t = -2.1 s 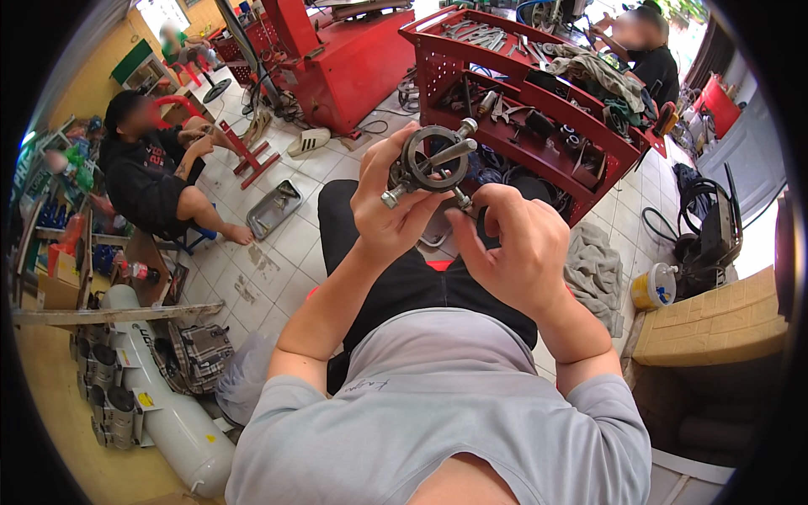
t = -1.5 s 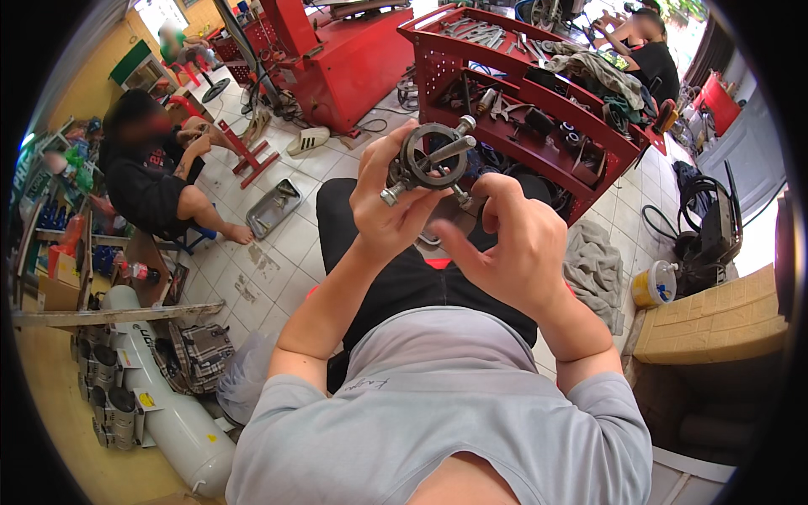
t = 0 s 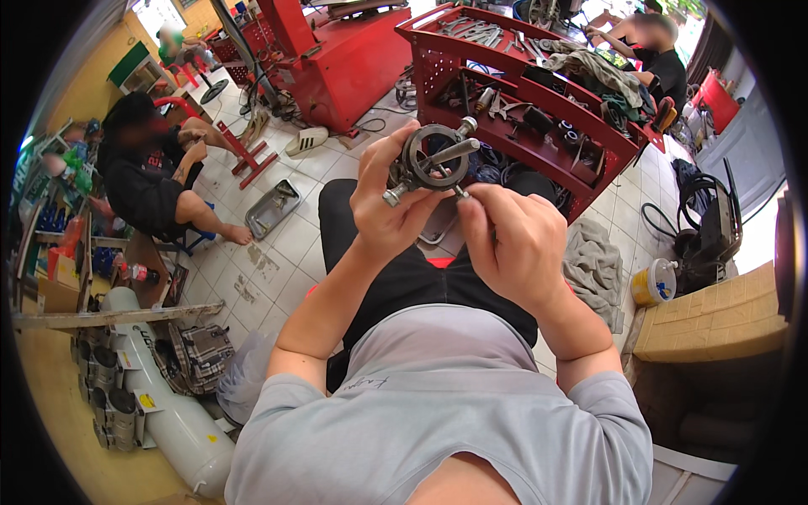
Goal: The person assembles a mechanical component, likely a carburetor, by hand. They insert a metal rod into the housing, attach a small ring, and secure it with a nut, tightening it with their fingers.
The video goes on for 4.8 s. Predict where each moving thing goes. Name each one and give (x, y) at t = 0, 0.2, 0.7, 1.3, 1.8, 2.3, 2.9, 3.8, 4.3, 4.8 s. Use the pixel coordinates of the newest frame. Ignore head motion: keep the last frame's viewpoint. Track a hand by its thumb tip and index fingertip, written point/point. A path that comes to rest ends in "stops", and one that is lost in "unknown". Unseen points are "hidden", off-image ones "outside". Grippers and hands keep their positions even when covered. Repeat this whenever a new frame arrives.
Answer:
round metal housing with central rod: (434, 157) (434, 156) (435, 158) (437, 158) (438, 158) (437, 157) (411, 135) (414, 136) (415, 134) (439, 150)
silver hex bolt: (460, 192) (459, 191) (461, 194) (461, 194) (463, 194) (459, 189) (436, 164) (441, 164) (444, 164) (467, 172)
right hand: (460, 206)/(476, 196) (458, 207)/(478, 199) (457, 208)/(479, 197) (457, 209)/(477, 196) (453, 206)/(476, 213) (452, 202)/(460, 206) (449, 223)/(449, 170) (453, 204)/(452, 158) (450, 204)/(451, 168) (462, 187)/(474, 164)

